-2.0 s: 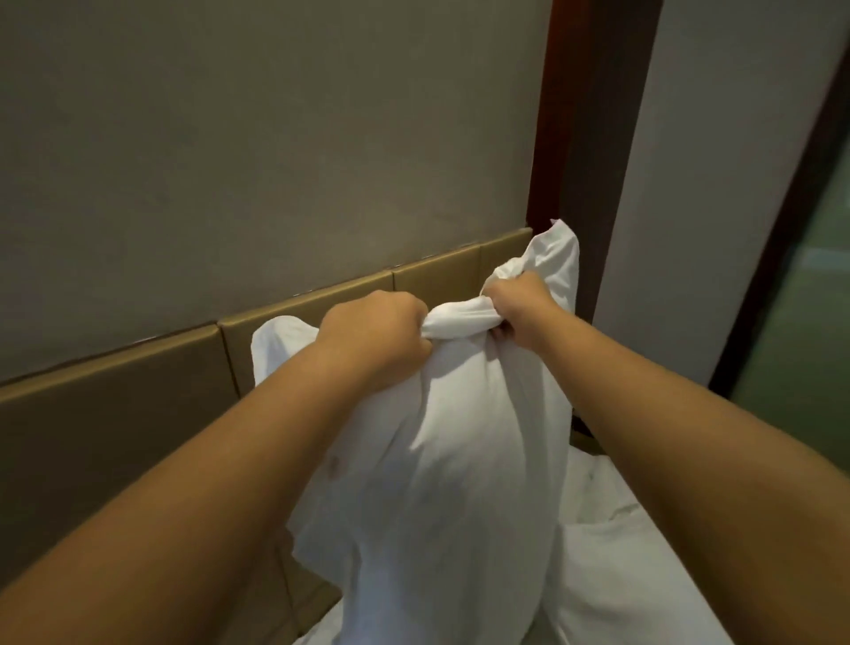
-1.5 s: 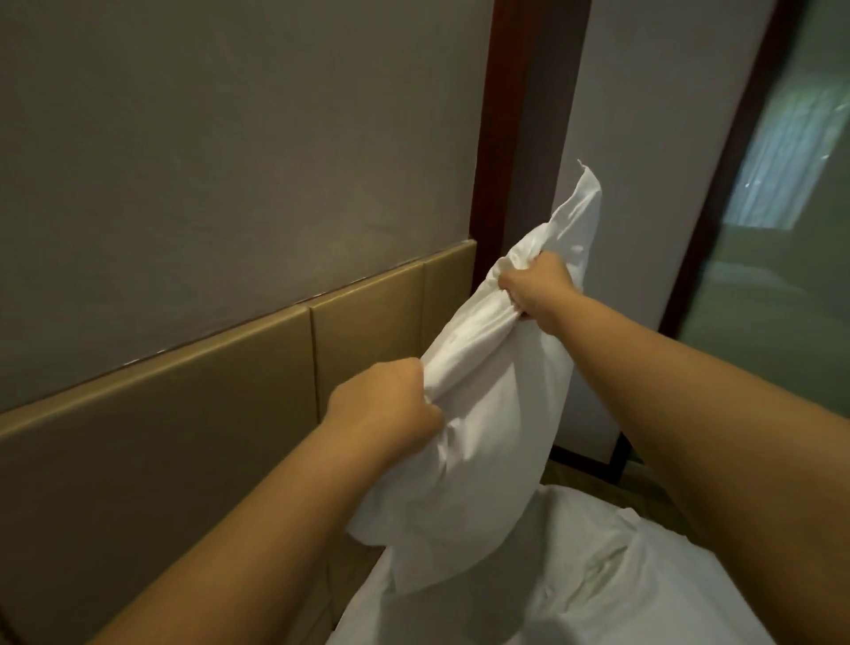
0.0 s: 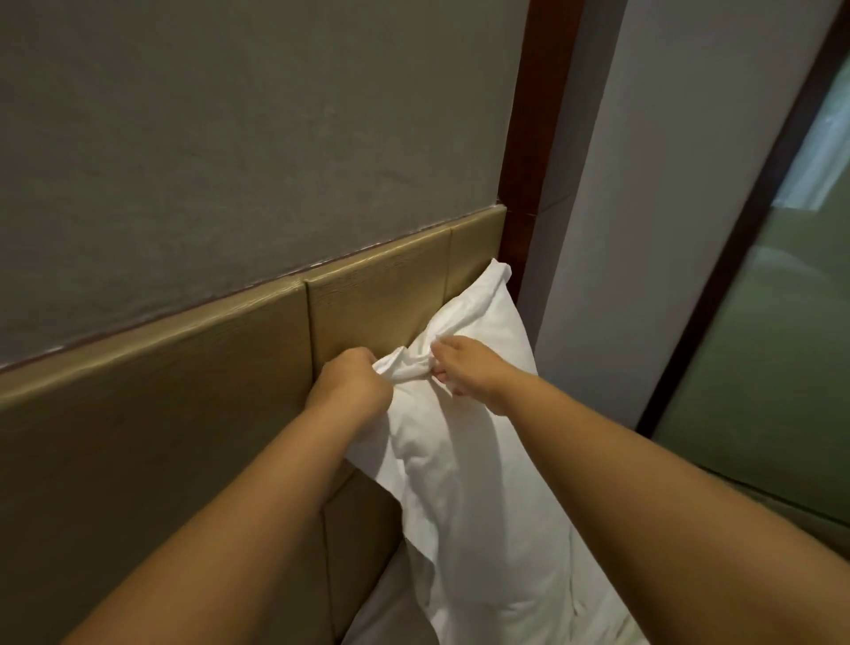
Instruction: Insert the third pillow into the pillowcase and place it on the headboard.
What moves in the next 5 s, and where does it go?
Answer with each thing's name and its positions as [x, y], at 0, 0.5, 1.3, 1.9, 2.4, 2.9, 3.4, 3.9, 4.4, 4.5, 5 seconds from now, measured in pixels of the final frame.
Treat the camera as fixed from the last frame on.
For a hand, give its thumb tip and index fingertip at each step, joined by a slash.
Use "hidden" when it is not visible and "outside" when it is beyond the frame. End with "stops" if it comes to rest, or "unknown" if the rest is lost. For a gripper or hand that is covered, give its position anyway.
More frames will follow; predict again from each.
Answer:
white pillow: [475, 472] [458, 471] stops
left hand: [378, 379]/[381, 378] [302, 437]/[300, 442] outside outside outside outside unknown
right hand: [434, 344]/[431, 360] [559, 542]/[541, 518] unknown

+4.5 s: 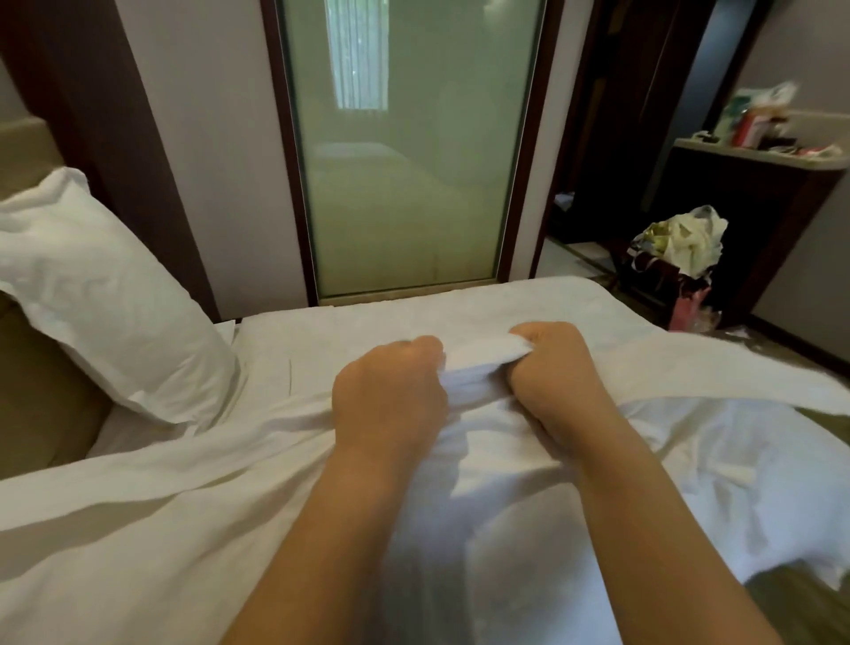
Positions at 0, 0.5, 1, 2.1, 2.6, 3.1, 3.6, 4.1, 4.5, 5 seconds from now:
white pillow: [465, 532] [457, 487] [443, 406] [414, 427] [273, 461] outside [73, 609] [104, 465] [40, 403] outside
left hand: [411, 360]/[431, 359] [425, 386]/[428, 382] [474, 376]/[478, 366] [473, 385]/[470, 388] [233, 386]/[222, 381] outside outside outside outside outside
right hand: [512, 367]/[498, 373] [480, 376]/[477, 377] [536, 415]/[550, 417] [500, 422]/[506, 431] [272, 397]/[281, 399] [2, 311]/[15, 299] [71, 426]/[53, 420] [45, 283]/[36, 297] outside outside

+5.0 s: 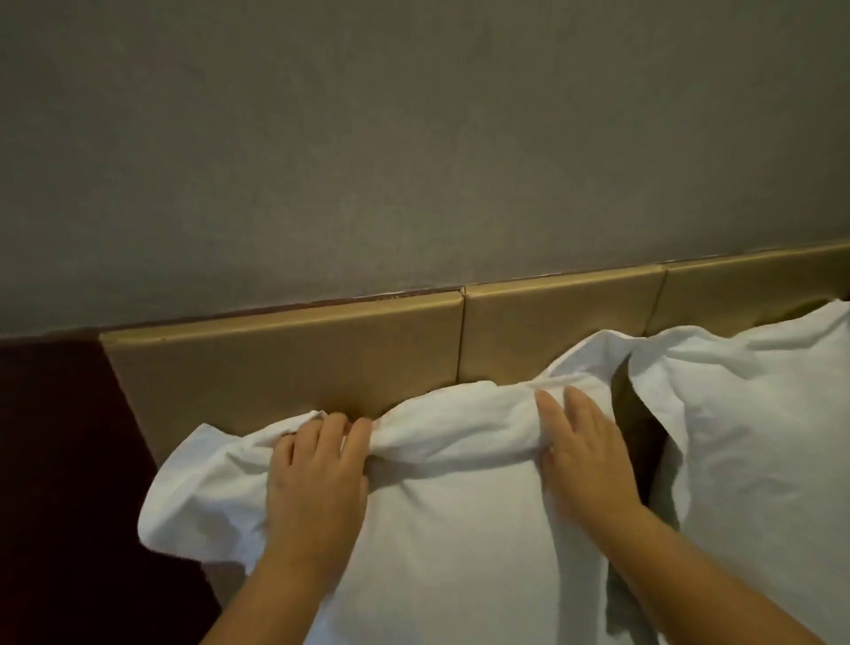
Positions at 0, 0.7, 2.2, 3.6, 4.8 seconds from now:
white pillow: [438, 559] outside outside [409, 560] [423, 569]
left hand: [358, 474]/[362, 439] [310, 626]/[299, 524] [192, 458]/[189, 430] [386, 398]/[381, 393] [380, 558]/[390, 517]
right hand: [520, 462]/[539, 401] [518, 562]/[509, 513] [377, 499]/[372, 484] [593, 410]/[591, 395] [584, 469]/[597, 481]

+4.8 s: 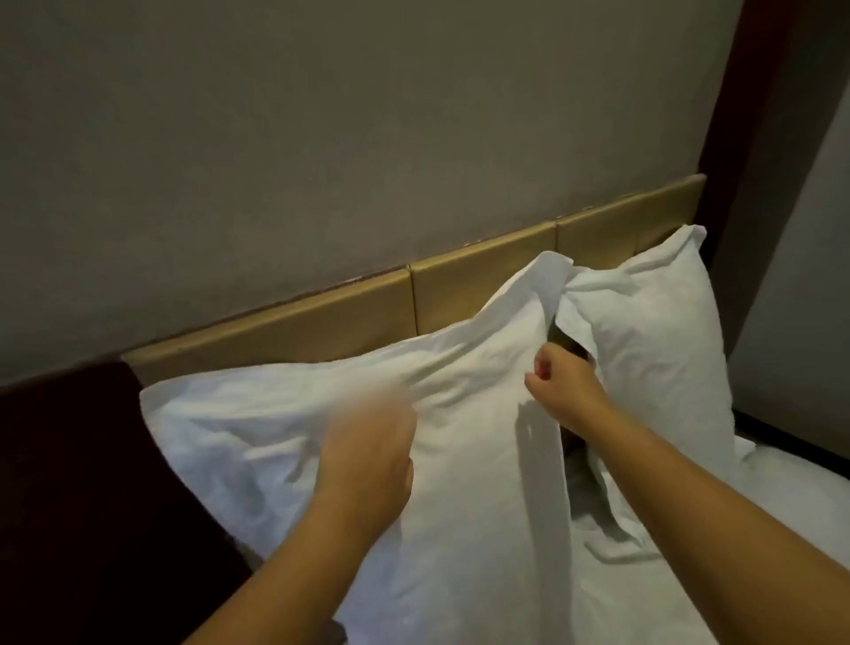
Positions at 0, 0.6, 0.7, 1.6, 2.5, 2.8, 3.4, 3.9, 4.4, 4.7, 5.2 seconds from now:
white pillow: [438, 499] [438, 499] [438, 499] [475, 644] [454, 620] [462, 606] [457, 574] [481, 567] [477, 576] [486, 581] [445, 527]
left hand: [394, 472]/[395, 441] outside outside outside outside outside outside/[535, 628] outside outside outside outside
right hand: [527, 374]/[537, 379] outside outside outside outside outside outside [639, 630]/[638, 634] [631, 644]/[630, 628] [668, 622]/[677, 626] [586, 619]/[589, 634]

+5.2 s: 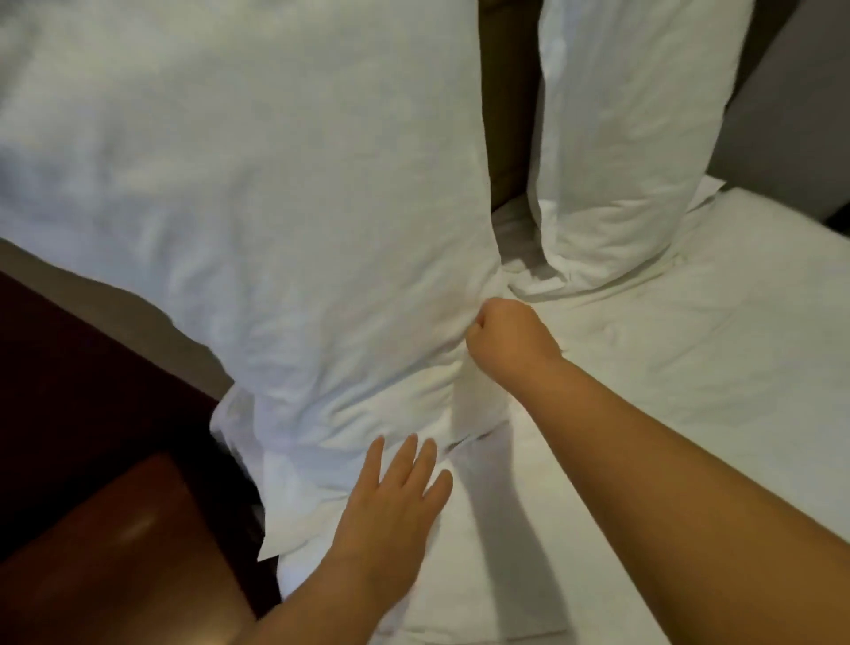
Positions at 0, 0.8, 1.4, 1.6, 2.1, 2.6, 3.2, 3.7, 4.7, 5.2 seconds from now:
white pillow: [631, 140] [631, 140] [631, 140] [631, 140] [631, 140] [631, 140] [631, 140] [631, 140] outside outside
white pillow: [305, 213] [305, 213] [289, 138] [293, 153] [261, 123] [255, 160] stops

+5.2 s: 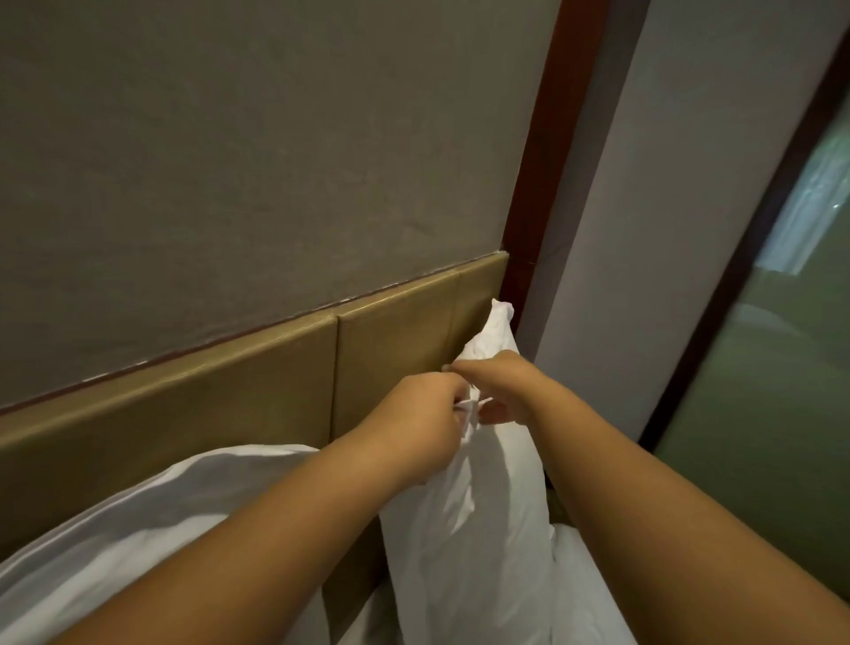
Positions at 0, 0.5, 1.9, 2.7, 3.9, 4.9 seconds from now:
white pillow: [471, 512] [439, 497] [460, 589] [460, 588] [435, 549] [435, 549]
left hand: [459, 402]/[468, 404] [343, 399]/[352, 366] outside outside outside outside
right hand: [450, 373]/[471, 385] [412, 357]/[408, 349] outside outside outside outside

